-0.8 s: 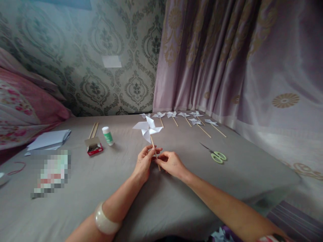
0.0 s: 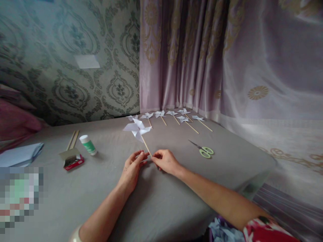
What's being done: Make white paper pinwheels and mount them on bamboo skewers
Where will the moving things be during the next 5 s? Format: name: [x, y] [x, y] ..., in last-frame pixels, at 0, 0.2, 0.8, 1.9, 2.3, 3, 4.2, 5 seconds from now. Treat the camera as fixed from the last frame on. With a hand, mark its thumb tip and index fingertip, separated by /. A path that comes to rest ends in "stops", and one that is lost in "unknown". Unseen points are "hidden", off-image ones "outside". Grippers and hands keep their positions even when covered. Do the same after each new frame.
white paper pinwheel on bamboo skewer: [141, 134] [157, 126] [171, 123] stops
left hand: [145, 152]/[145, 151] [146, 152]/[145, 152] [147, 152]/[145, 152] [147, 153]/[146, 152] [147, 153]/[146, 152] [147, 153]/[146, 152] [143, 156]/[147, 154] [64, 157]/[74, 153]
right hand: [152, 158]/[151, 159] [165, 145]/[164, 145] [176, 134]/[176, 133] [176, 133]/[176, 132] [177, 134]/[176, 133] [177, 133]/[177, 133] [160, 158]/[159, 158] [161, 161]/[161, 161]

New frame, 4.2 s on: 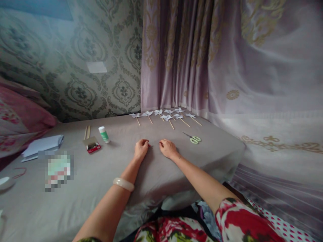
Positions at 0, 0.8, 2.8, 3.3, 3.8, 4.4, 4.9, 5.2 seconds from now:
white paper square: hidden hidden hidden [29, 117] [136, 123] [149, 132] stops
left hand: [148, 142]/[150, 142] [89, 142]/[94, 140] [48, 148]/[42, 149] [35, 124]/[33, 124] [134, 128]/[133, 128] [149, 136]/[148, 134] [142, 131]/[143, 135] [149, 136]/[147, 138]

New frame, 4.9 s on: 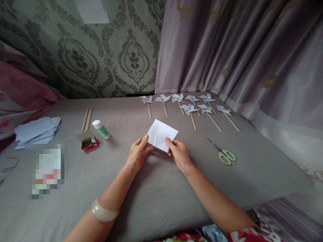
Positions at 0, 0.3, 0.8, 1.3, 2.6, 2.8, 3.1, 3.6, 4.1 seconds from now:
white paper square: [162, 135] [159, 135] [155, 129] [157, 120] [146, 121] [148, 122] stops
green-handled scissors: [223, 153] [223, 153] [222, 152] hidden [163, 155] [163, 154] stops
left hand: [150, 136]/[151, 138] [160, 143]/[157, 144] [158, 138]/[153, 142] [163, 130]/[158, 133] [153, 133]/[150, 138] [155, 134]/[153, 138] stops
right hand: [165, 138]/[166, 146] [168, 142]/[167, 148] [224, 157]/[226, 156] unknown

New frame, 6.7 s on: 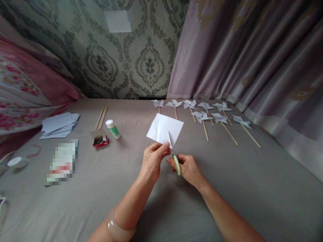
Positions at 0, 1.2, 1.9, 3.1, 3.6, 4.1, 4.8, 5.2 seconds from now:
white paper square: [165, 130] [175, 138] [175, 137] [157, 126] [161, 129] stops
green-handled scissors: [174, 157] [200, 141] [192, 143] [174, 162] [174, 163] [174, 162] [173, 159] [173, 158]
left hand: [171, 144]/[169, 148] [169, 143]/[169, 144] [166, 138]/[165, 142] [164, 142]/[160, 144] [167, 143]/[163, 146] stops
right hand: [166, 161]/[173, 168] [188, 142]/[191, 149] [183, 146]/[185, 149] [168, 164]/[168, 170] [166, 167]/[169, 172] [166, 167]/[170, 172] [164, 163]/[171, 171] [164, 162]/[172, 171]

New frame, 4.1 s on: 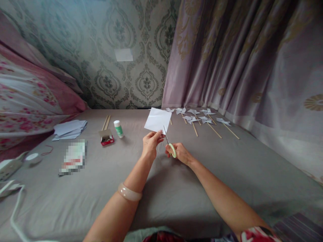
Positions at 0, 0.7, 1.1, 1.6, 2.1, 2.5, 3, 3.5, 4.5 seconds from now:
white paper square: [158, 120] [157, 119] [157, 120] [164, 122] [164, 122] [164, 122] [164, 122] [155, 121] [170, 132]
green-handled scissors: [170, 145] [169, 144] [169, 145] [171, 142] [171, 141] [171, 142] [172, 142] [169, 147] [185, 134]
right hand: [163, 147]/[167, 156] [162, 147]/[168, 155] [162, 147]/[169, 156] [164, 145]/[169, 151] [164, 144]/[170, 151] [164, 144]/[170, 151] [164, 143]/[170, 152] [162, 148]/[166, 154] [177, 136]/[183, 141]

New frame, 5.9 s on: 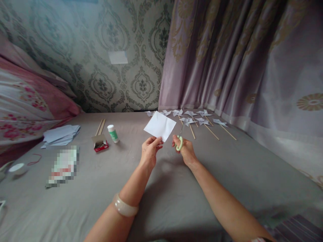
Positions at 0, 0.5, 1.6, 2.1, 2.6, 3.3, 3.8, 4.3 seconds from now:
white paper square: [160, 126] [153, 122] [157, 123] [156, 123] [156, 123] [160, 124] stops
green-handled scissors: [181, 138] [167, 150] [165, 151] [165, 151] [165, 150] [166, 148] stops
left hand: [164, 137]/[160, 141] [157, 133]/[153, 138] [160, 135]/[157, 139] [160, 135]/[157, 138] [160, 134]/[157, 139] [164, 136]/[160, 141] stops
right hand: [173, 137]/[173, 145] [160, 151]/[163, 160] [158, 155]/[166, 162] [158, 155]/[166, 162] [158, 155]/[165, 161] [159, 152]/[166, 158] stops

